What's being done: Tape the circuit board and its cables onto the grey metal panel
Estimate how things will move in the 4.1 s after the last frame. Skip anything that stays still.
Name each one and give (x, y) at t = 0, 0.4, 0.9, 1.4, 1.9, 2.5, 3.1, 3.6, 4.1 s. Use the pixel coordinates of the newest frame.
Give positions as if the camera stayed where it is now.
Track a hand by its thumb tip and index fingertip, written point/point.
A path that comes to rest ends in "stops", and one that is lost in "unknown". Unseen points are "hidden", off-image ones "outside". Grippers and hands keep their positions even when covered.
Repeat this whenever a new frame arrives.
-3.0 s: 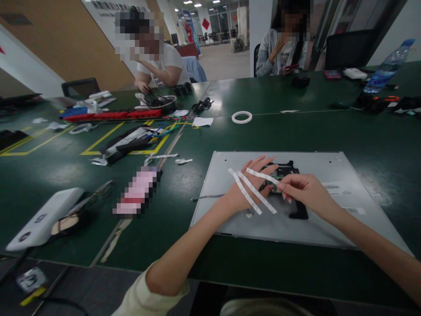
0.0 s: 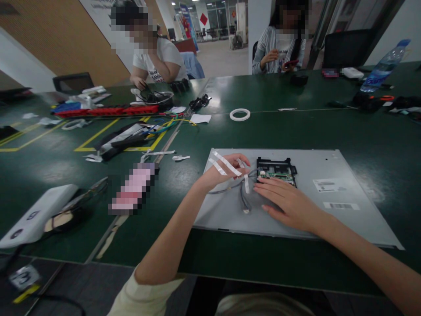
white tape strip: (227, 163) (232, 168) (233, 168) (235, 173) (236, 175) (236, 176) (237, 176) (235, 172) (242, 172)
white tape strip: (218, 167) (223, 169) (223, 170) (225, 173) (227, 176) (227, 175) (227, 175) (227, 173) (232, 178)
left hand: (250, 171)/(249, 167) (249, 176)/(248, 170) (249, 176)/(249, 171) (247, 178)/(247, 162) (247, 179)/(244, 176) (250, 183)/(243, 173) (251, 186)/(242, 172) (248, 174)/(239, 169) (257, 168)/(249, 163)
right hand: (266, 209)/(254, 191) (259, 215)/(247, 198) (257, 218)/(245, 200) (254, 226)/(245, 202) (254, 225)/(246, 203) (258, 220)/(247, 210) (259, 219)/(247, 213) (259, 219)/(247, 212) (273, 195)/(266, 181)

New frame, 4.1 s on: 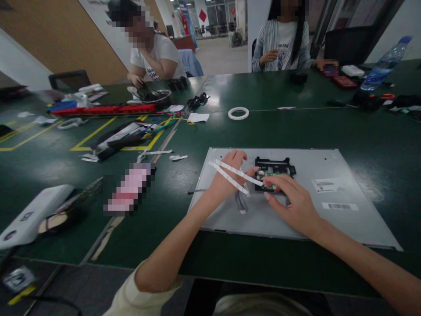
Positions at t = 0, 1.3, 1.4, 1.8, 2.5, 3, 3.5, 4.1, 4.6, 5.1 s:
white tape strip: (239, 173) (286, 163) (283, 162) (285, 164) (285, 167) (286, 166) (288, 165) (290, 162) (289, 166) (289, 166)
white tape strip: (230, 178) (258, 172) (256, 172) (257, 172) (260, 173) stops
left hand: (254, 168)/(247, 163) (278, 167)/(280, 160) (277, 167)/(280, 161) (277, 169)/(278, 160) (273, 169)/(278, 160) (273, 169)/(278, 160) (273, 169)/(278, 156) (273, 169)/(278, 153) (273, 168)/(279, 156) (273, 169)/(280, 160)
right hand: (270, 196)/(264, 182) (301, 172)/(298, 172) (301, 173)/(298, 173) (300, 176)/(300, 177) (306, 179)/(301, 180) (310, 182)/(299, 178) (309, 178)/(303, 174) (314, 171)/(306, 167) (309, 181)/(302, 178) (305, 183)/(299, 181)

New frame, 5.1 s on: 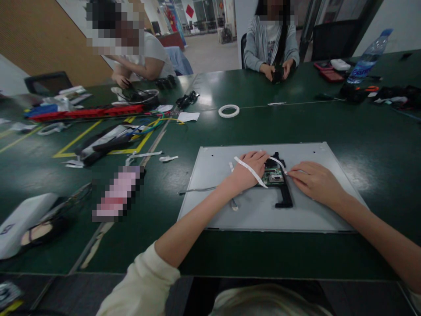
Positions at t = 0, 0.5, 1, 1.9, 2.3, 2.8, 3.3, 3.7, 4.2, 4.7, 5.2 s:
white tape strip: (251, 170) (251, 170) (250, 170) (250, 170) (251, 170) (253, 172) (259, 170) (270, 162) (275, 172) (296, 179) (290, 187)
left hand: (263, 166)/(270, 157) (262, 165)/(269, 155) (263, 166)/(267, 157) (263, 165)/(270, 157) (262, 165)/(267, 154) (263, 164)/(268, 156) (262, 165)/(268, 157) (264, 162)/(268, 149) (284, 166)/(281, 183) (291, 183)/(288, 193) (283, 184)/(278, 191)
right hand: (294, 178)/(289, 176) (298, 184)/(285, 176) (301, 190)/(287, 177) (299, 183)/(289, 168) (291, 180)/(283, 172) (272, 196)/(264, 184) (290, 174)/(286, 175) (293, 171)/(288, 167) (305, 166)/(299, 168) (300, 169)/(293, 175) (295, 187)/(297, 193)

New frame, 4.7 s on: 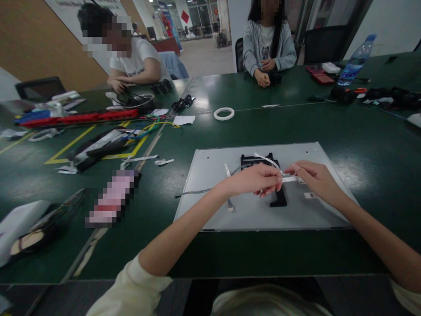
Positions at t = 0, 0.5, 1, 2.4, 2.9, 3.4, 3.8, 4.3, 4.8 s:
grey metal panel: (264, 187) (264, 187) (264, 187) (264, 187) (264, 187) (261, 188) (278, 171) (314, 159) (345, 146)
circuit board with black bracket and cables: (262, 167) (262, 167) (262, 167) (262, 167) (262, 167) (255, 174) (265, 156) (303, 143) (349, 141)
white tape strip: (288, 179) (283, 187) (282, 193) (282, 192) (283, 192) (265, 198) (265, 198) hidden hidden
left hand: (282, 183)/(280, 192) (275, 184)/(271, 192) (273, 193)/(274, 193) (266, 196)/(268, 199) (259, 204)/(260, 209) unknown
right hand: (292, 169)/(286, 176) (288, 187)/(290, 193) (288, 191)/(291, 198) (291, 186)/(301, 186) (300, 177)/(302, 178) (272, 230)/(255, 206) (267, 199)/(264, 176) (289, 167)/(297, 153) (324, 152)/(338, 142)

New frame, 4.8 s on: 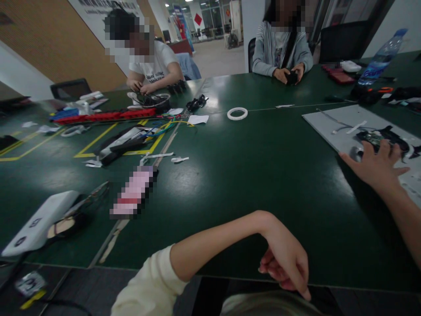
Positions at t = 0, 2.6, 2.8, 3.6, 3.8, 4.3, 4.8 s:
grey metal panel: (375, 147) (393, 139) stops
circuit board with black bracket and cables: (382, 141) (398, 138) (377, 145) (327, 163) (321, 165) (312, 159) (303, 181)
white tape strip: (356, 127) hidden hidden hidden hidden hidden (299, 155)
white tape strip: (403, 140) hidden hidden hidden (331, 151) (326, 148) (314, 161)
left hand: outside/(284, 288) (337, 262)/(330, 270) (336, 261)/(331, 269) (335, 260)/(330, 268) (334, 259)/(331, 268) (333, 259)/(332, 269) (332, 267)/(331, 276)

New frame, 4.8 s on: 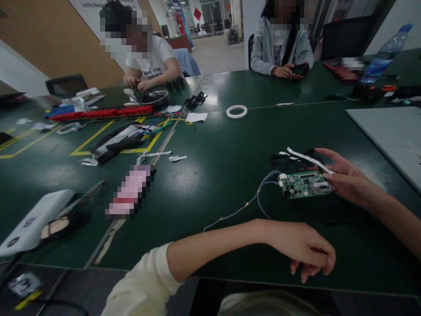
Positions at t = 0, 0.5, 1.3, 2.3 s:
circuit board with black bracket and cables: (303, 181) (283, 189) (277, 194) (277, 194)
white tape strip: (299, 154) (297, 157) (288, 162) (294, 158)
white tape strip: (314, 162) (296, 172) (285, 176) (285, 176)
right hand: (323, 175)/(315, 152) (304, 189)/(299, 161) (302, 163)/(295, 160) (299, 159)/(295, 158)

